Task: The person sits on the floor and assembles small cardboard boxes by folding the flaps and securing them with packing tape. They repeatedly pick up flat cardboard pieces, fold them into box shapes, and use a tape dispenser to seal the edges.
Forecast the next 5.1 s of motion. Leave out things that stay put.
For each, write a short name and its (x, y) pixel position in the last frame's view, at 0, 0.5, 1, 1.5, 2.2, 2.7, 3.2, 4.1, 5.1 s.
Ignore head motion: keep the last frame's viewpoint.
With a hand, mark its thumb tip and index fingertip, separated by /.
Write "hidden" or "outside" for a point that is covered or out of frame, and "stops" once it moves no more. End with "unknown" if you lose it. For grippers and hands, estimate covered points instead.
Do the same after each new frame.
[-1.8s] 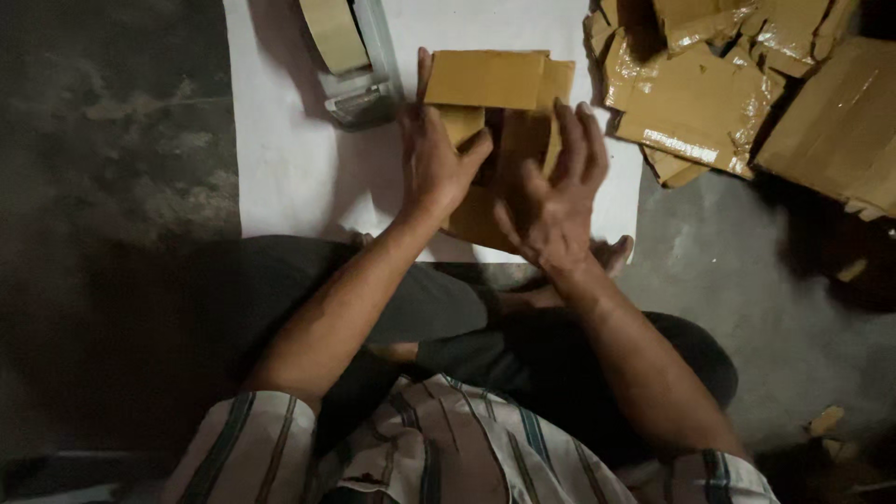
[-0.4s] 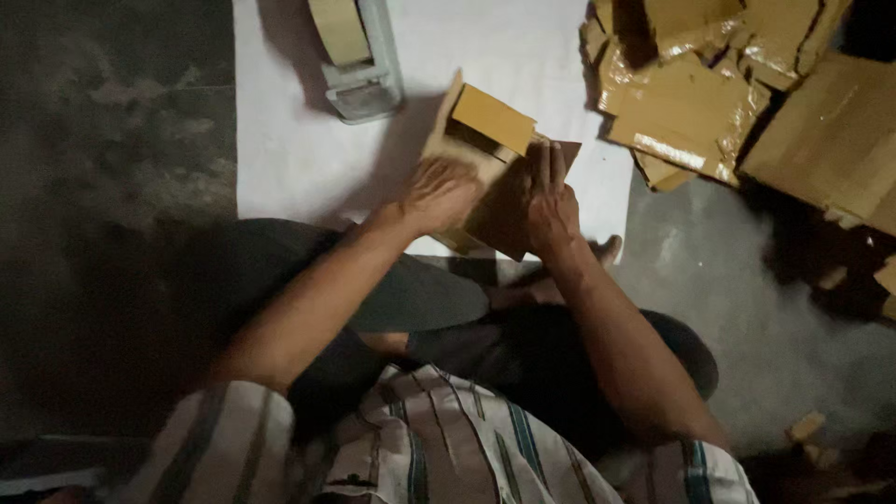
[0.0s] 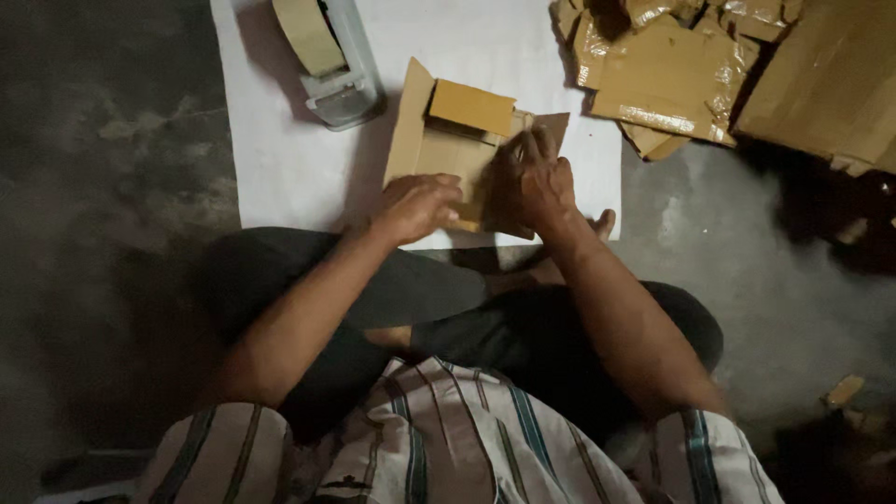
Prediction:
small brown cardboard box: (469, 157) (460, 137) (450, 134) (456, 140) (451, 125) (450, 123) (450, 121) (452, 123) (453, 132)
left hand: (456, 218)/(457, 202) (457, 182)/(456, 177) (466, 186)/(462, 174) (465, 181)/(467, 159) (444, 190)/(446, 151) (438, 173)/(448, 161) (444, 176)/(455, 175) (460, 155)/(460, 150) (467, 154)/(445, 49)
right hand: (509, 184)/(507, 148) (483, 178)/(518, 92) (500, 172)/(506, 106) (503, 181)/(539, 120) (495, 184)/(515, 141) (490, 180)/(499, 149) (493, 171)/(491, 160) (496, 163)/(503, 132) (510, 155)/(519, 118)

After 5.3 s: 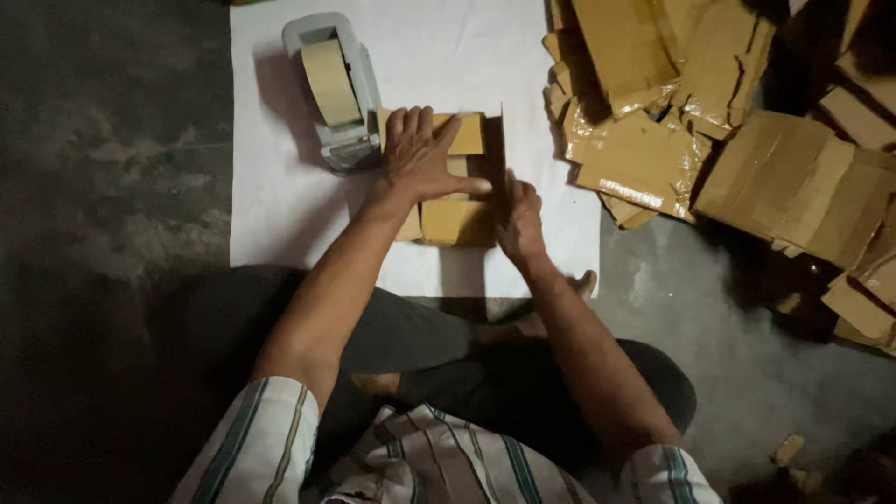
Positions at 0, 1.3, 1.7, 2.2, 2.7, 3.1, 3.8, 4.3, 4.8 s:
small brown cardboard box: (451, 178) (445, 181) (451, 186) (434, 176) (430, 157) (430, 142) (426, 127) stops
left hand: (475, 205)/(455, 113) (434, 208)/(410, 158) (438, 212)/(430, 155) (472, 214)/(428, 137) (465, 183)/(420, 123) (479, 168)/(406, 110) (455, 145)/(395, 101) (443, 135)/(420, 121) (431, 128)/(413, 96)
right hand: (499, 204)/(510, 164) (477, 205)/(485, 164) (484, 193)/(485, 178) (489, 217)/(476, 172) (458, 226)/(470, 167) (462, 223)/(486, 197) (453, 207)/(482, 188) (450, 201)/(475, 174) (450, 200)/(465, 170)

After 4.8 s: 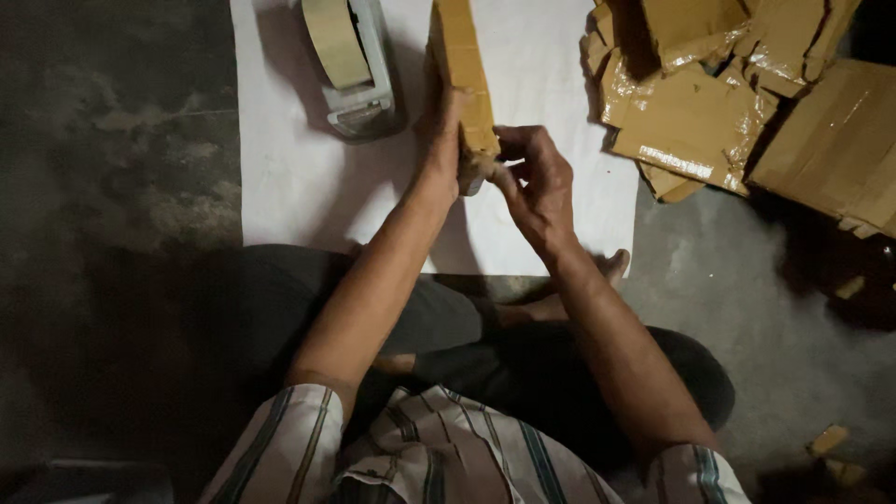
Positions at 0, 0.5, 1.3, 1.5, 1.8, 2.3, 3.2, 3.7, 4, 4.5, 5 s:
small brown cardboard box: (462, 81) (468, 82) (459, 83) (460, 80) (479, 112) (485, 137) (479, 148) (484, 144) (490, 146) (493, 151) (479, 138)
left hand: (464, 86)/(442, 50) (462, 87)/(442, 61) (454, 86)/(464, 88) (456, 93)/(458, 84) (510, 159)/(472, 75) (464, 202)/(497, 129) (481, 202)/(509, 144) (474, 200)/(502, 139) (479, 205)/(508, 143) (476, 189)/(476, 150) (492, 157)/(474, 115)
right hand: (484, 166)/(500, 133) (486, 165)/(492, 150) (483, 162)/(495, 152) (482, 166)/(493, 157) (534, 170)/(522, 153) (577, 177)/(577, 176) (545, 163)/(551, 130) (550, 164)/(552, 139) (544, 178)/(548, 135) (429, 107)/(441, 93) (384, 76)/(406, 82)

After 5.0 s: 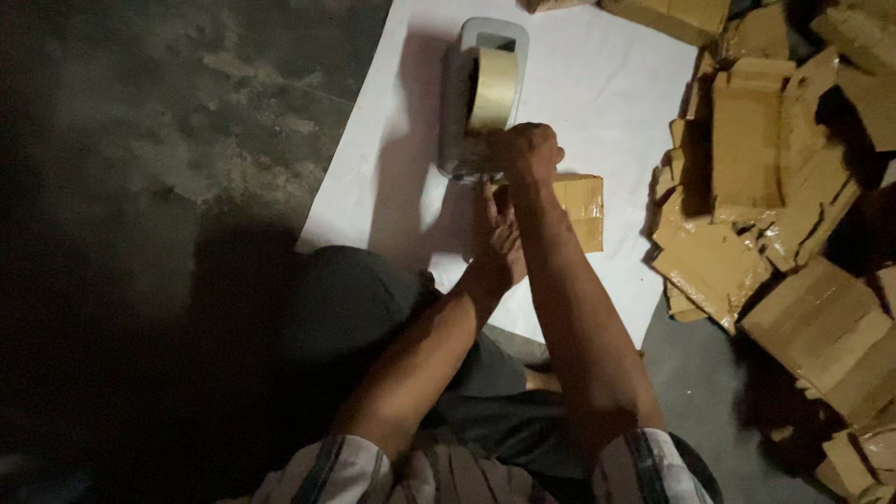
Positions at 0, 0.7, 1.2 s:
left hand: (558, 234)/(556, 192) (502, 203)/(522, 181) (500, 192)/(535, 183)
right hand: (496, 126)/(508, 138) (505, 167)/(506, 177) (500, 181)/(502, 188)

